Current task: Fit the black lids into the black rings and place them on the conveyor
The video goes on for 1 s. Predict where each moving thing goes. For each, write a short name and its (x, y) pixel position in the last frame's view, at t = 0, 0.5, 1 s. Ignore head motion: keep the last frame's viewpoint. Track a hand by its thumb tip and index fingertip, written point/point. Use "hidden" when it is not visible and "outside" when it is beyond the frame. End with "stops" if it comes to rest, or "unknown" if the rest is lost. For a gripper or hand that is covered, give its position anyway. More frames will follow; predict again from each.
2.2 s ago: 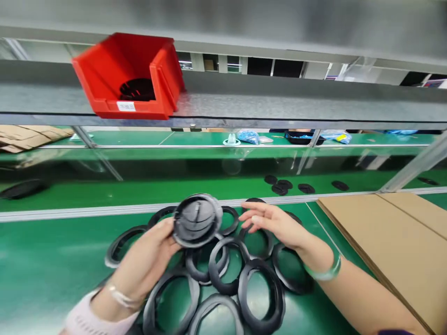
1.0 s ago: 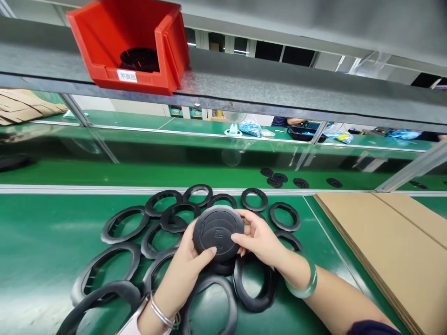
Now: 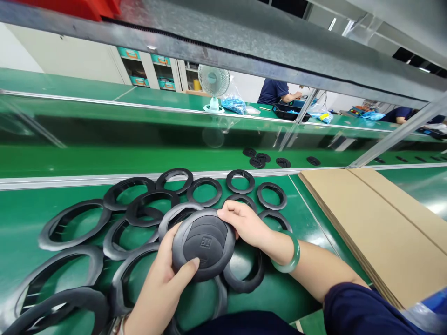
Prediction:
black ring with fitted lid: (203, 245) (201, 248) (191, 238)
left hand: (197, 249)/(184, 223) (193, 245)/(186, 220) (172, 237)/(189, 224)
right hand: (215, 212)/(227, 221) (209, 244)/(203, 225) (221, 243)/(201, 247)

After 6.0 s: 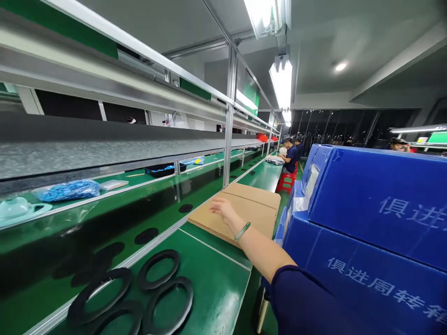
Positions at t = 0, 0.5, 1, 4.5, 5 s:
black round lid: hidden hidden hidden (141, 230) (146, 239)
right hand: (211, 198)/(211, 198) (132, 285)/(130, 281) outside (155, 227)/(153, 227) (110, 248)/(111, 244)

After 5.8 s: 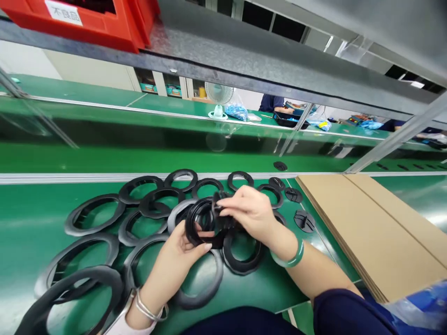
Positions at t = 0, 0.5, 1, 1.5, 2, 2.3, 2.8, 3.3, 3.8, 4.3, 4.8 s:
black plastic ring: (207, 224) (206, 225) (205, 226) (205, 226) (204, 228) (205, 229) (203, 224) (216, 227) (217, 228) (222, 228) (243, 197)
black round lid: (219, 212) (212, 217) (211, 217) (209, 222) (208, 224) (207, 226) (206, 224) (213, 228) (214, 229) (220, 229) (240, 198)
left hand: (213, 239)/(200, 226) (213, 240)/(201, 226) (215, 242)/(204, 224) (213, 242)/(201, 222) (213, 243)/(202, 224) (214, 244)/(200, 227) (211, 244)/(193, 223) (200, 232)/(198, 222) (201, 231)/(199, 224) (205, 239)/(202, 232) (216, 252)/(203, 217)
right hand: (224, 209)/(219, 205) (215, 216)/(215, 217) (217, 217)/(216, 214) (215, 223)/(214, 224) (213, 224)/(216, 227) (214, 224)/(209, 222) (220, 208)/(218, 195) (209, 223)/(211, 212) (209, 220)/(218, 217) (215, 226)/(214, 218) (200, 195)/(195, 183)

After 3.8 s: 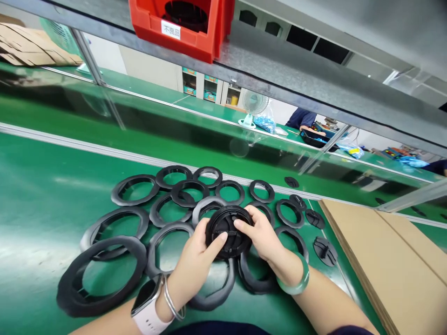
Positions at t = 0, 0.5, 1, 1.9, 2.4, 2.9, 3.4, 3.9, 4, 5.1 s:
black plastic ring: (229, 233) (231, 236) (245, 212) (241, 160) stops
black round lid: (229, 233) (231, 236) (245, 212) (241, 160) stops
black plastic ring: hidden hidden hidden (235, 228) (236, 227) (220, 210) (227, 219) (230, 216) (230, 217) hidden
black round lid: (291, 182) (291, 182) (291, 182) (291, 182) (291, 182) (291, 182) (291, 182) (284, 175) (281, 176) (239, 218)
left hand: (224, 231)/(221, 224) (227, 239)/(223, 231) (240, 256)/(226, 218) (235, 264)/(242, 262) (224, 245)/(234, 242) (222, 227)/(213, 217) (231, 239)/(215, 224) (233, 236)/(216, 222) (233, 235)/(217, 223) unknown
right hand: (234, 221)/(240, 221) (238, 230)/(237, 221) (228, 195)/(225, 183) (278, 193)/(275, 191) (298, 182)/(294, 181) (306, 182)/(302, 181) (292, 197)/(295, 200) (276, 177)/(278, 177) (279, 177)/(280, 178) (238, 225)/(227, 226)

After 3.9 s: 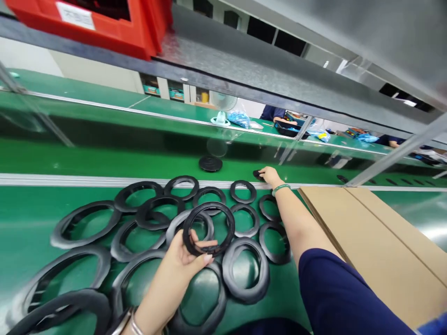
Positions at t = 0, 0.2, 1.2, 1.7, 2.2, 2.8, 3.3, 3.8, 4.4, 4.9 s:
black plastic ring: (209, 230) (209, 232) hidden hidden hidden (215, 239) (217, 239) (214, 249) (211, 244) (256, 179)
black round lid: (259, 174) (258, 176) (219, 233) (221, 235) (222, 237) (226, 237) (226, 238) (217, 249) (214, 244) (258, 180)
right hand: (256, 173)/(258, 173) (258, 173)/(260, 174) (217, 239)/(207, 241) unknown

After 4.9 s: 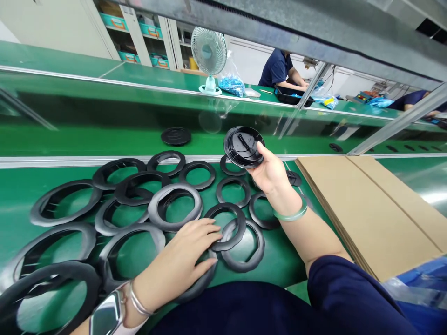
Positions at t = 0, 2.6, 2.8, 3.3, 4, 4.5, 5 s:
black plastic ring: (244, 147) (222, 140) stops
black round lid: (244, 147) (222, 140) stops
black plastic ring: (225, 226) (199, 205) (197, 207) (198, 207) (200, 210) (198, 209) (198, 218)
black round lid: hidden (205, 196) (201, 205) (200, 205) (201, 209) (199, 209) (198, 218)
left hand: (213, 253)/(223, 238) (208, 222)/(195, 204) (204, 224)/(190, 207) (205, 225)/(191, 208) (205, 230)/(191, 208) (204, 229)/(187, 207) (196, 223)/(185, 208)
right hand: (257, 143)/(254, 143) (208, 197)/(206, 193) (206, 208)/(202, 205) (205, 211)/(203, 210) (203, 212)/(202, 211) (201, 212)/(192, 204) (204, 203)/(210, 196)

